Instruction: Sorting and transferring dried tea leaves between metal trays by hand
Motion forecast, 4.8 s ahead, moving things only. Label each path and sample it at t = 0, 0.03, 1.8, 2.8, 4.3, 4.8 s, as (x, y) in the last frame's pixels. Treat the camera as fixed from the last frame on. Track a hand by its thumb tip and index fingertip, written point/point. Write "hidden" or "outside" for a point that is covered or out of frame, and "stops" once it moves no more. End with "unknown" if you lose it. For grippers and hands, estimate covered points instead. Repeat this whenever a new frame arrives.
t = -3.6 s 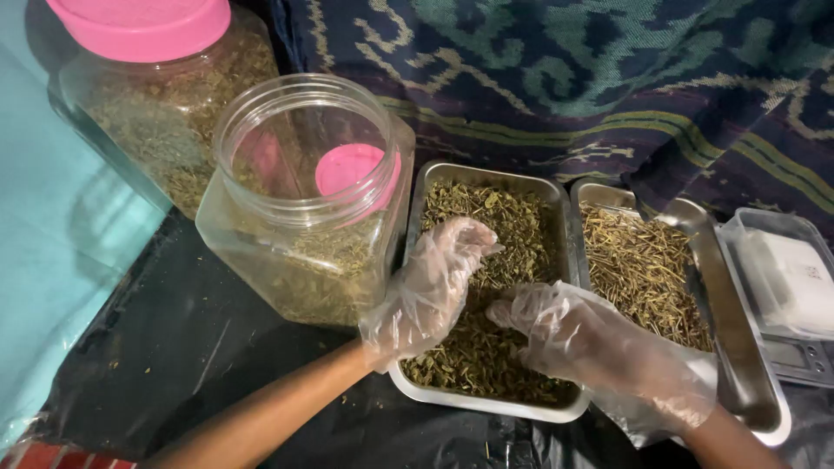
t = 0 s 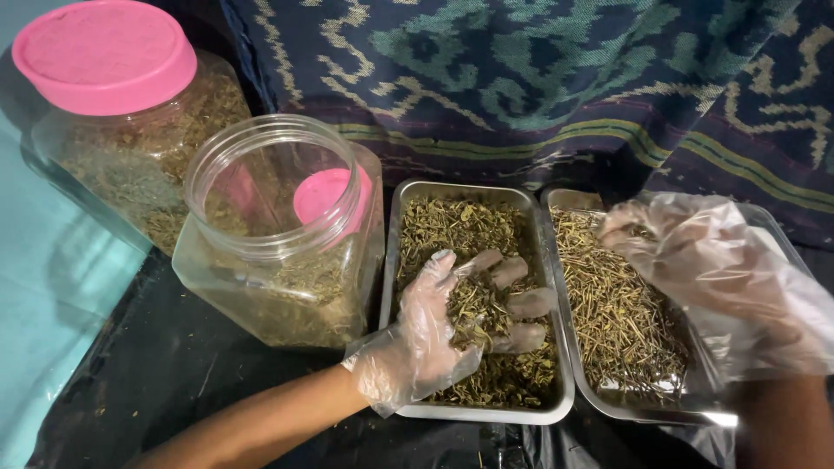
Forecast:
handful of dried tea leaves: (477, 310) (477, 309) (467, 325) (479, 320) (475, 319) (472, 319)
left hand: (449, 252)/(499, 259) (449, 251)/(502, 260) (479, 344)/(444, 263) (447, 274)/(487, 282) (456, 269)/(511, 281) (457, 264)/(510, 278)
right hand: (707, 166)/(633, 195) (716, 172)/(632, 207) (558, 284)/(523, 281) (571, 260)/(548, 261) (703, 224)/(669, 220) (695, 226)/(636, 234)

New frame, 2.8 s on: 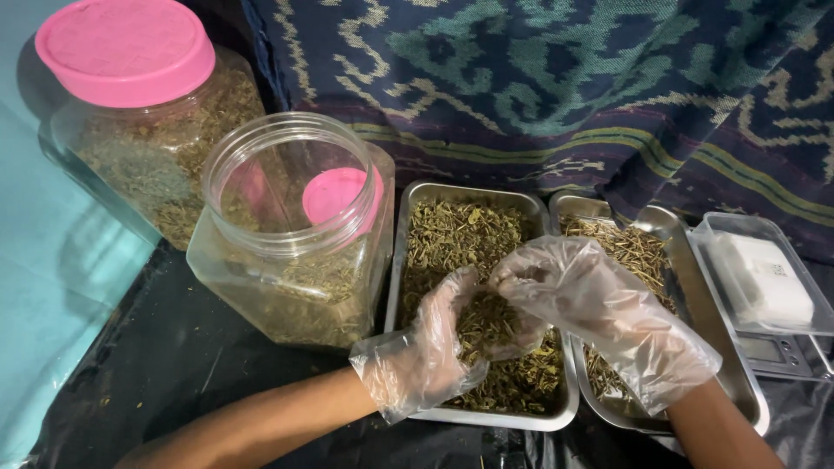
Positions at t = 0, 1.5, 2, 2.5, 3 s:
handful of dried tea leaves: (485, 322) (482, 320) (480, 320) (491, 318) (506, 317)
left hand: (455, 275)/(493, 285) (465, 270)/(519, 283) (466, 265)/(518, 281) (482, 263)/(534, 287) (505, 314)/(528, 343)
right hand: (577, 266)/(554, 266) (711, 234)/(677, 228) (703, 235)/(643, 242) (603, 294)/(485, 151) (441, 178)/(417, 195)

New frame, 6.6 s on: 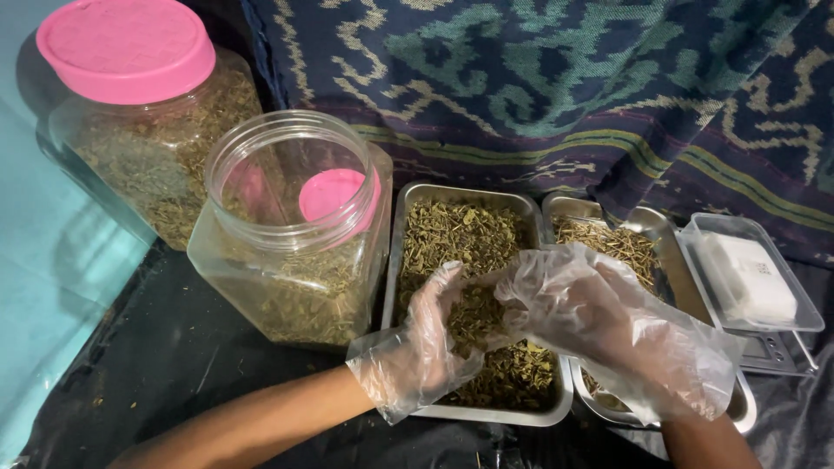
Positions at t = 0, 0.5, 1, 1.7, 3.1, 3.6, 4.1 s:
left hand: (483, 330)/(450, 266) (484, 334)/(438, 266) (484, 336)/(438, 265) (484, 345)/(438, 264) (483, 331)/(438, 262) (479, 341)/(434, 265) (482, 340)/(431, 268)
right hand: (529, 312)/(541, 289) (565, 282)/(538, 261) (514, 315)/(540, 297) (533, 310)/(539, 292) (574, 249)/(542, 265) (575, 271)/(559, 274) (555, 274)/(555, 280)

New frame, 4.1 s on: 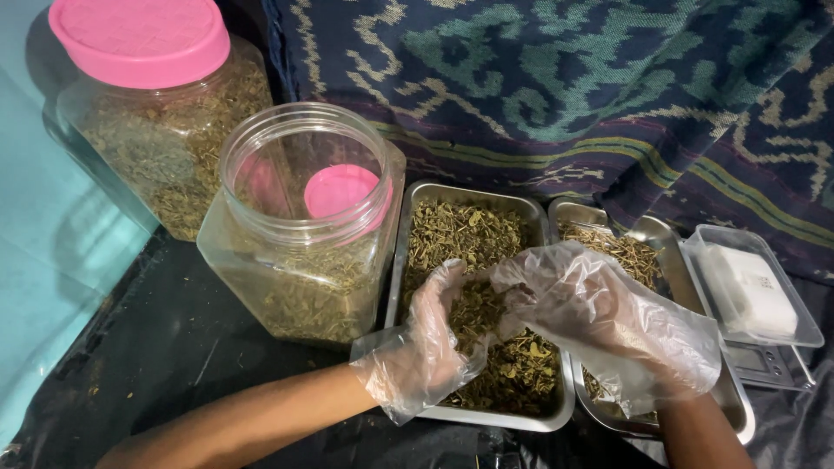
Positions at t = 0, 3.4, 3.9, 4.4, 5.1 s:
left hand: (489, 344)/(438, 268) (468, 265)/(521, 273) (464, 264)/(502, 278) (464, 279)/(505, 283) (479, 294)/(526, 289)
right hand: (558, 280)/(558, 285) (668, 263)/(657, 272) (740, 246)/(611, 251) (487, 152)/(389, 177) (418, 160)/(378, 172)

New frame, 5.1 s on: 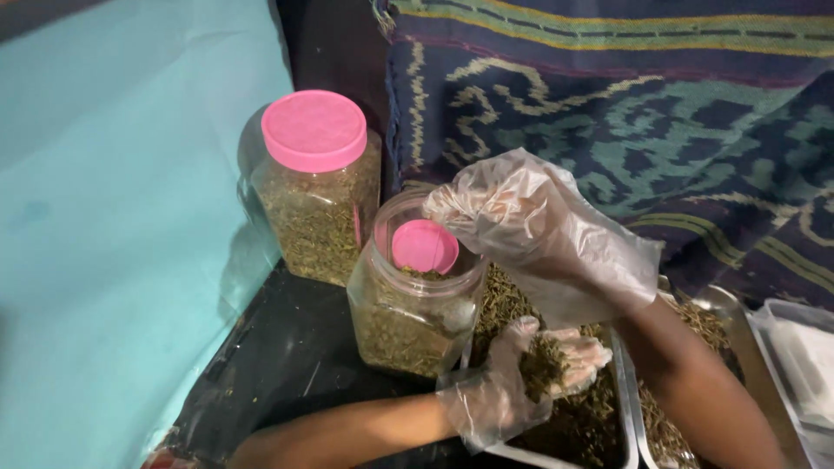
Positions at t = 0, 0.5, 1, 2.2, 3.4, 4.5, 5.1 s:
handful of dried tea leaves: (542, 365) (537, 366) (538, 362) (571, 331) (570, 335) (570, 333) (563, 337)
left hand: (542, 344)/(586, 344) (524, 321)/(576, 338) (526, 314)/(576, 337) (580, 339)/(557, 295) (563, 316)/(554, 296) (582, 357)/(551, 290) (538, 299)/(567, 313)
right hand: (501, 229)/(461, 232) (539, 258)/(517, 254) (641, 305)/(631, 311) (667, 311)/(632, 322) (631, 349)/(641, 310) (677, 318)/(645, 320) (707, 301)/(657, 297)

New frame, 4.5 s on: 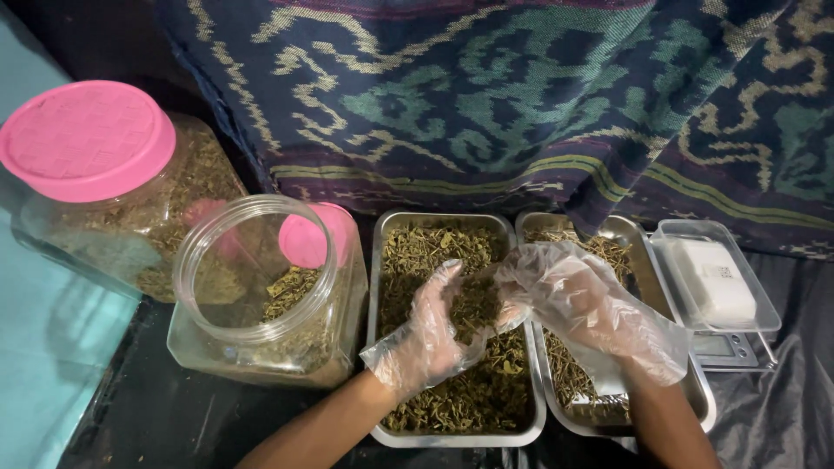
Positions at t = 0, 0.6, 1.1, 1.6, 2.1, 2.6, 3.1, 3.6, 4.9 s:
left hand: (486, 328)/(449, 262) (442, 271)/(475, 277) (472, 304)/(466, 268) (458, 289)/(469, 272) (473, 311)/(446, 266) (437, 271)/(464, 278) (482, 324)/(442, 262) (451, 258)/(516, 265) (476, 314)/(466, 272)
right hand: (580, 261)/(549, 270) (602, 243)/(556, 246) (692, 268)/(653, 257) (548, 300)/(519, 289) (532, 321)/(523, 289) (550, 288)/(505, 283) (531, 249)/(500, 267) (635, 247)/(598, 230) (682, 255)/(626, 251)

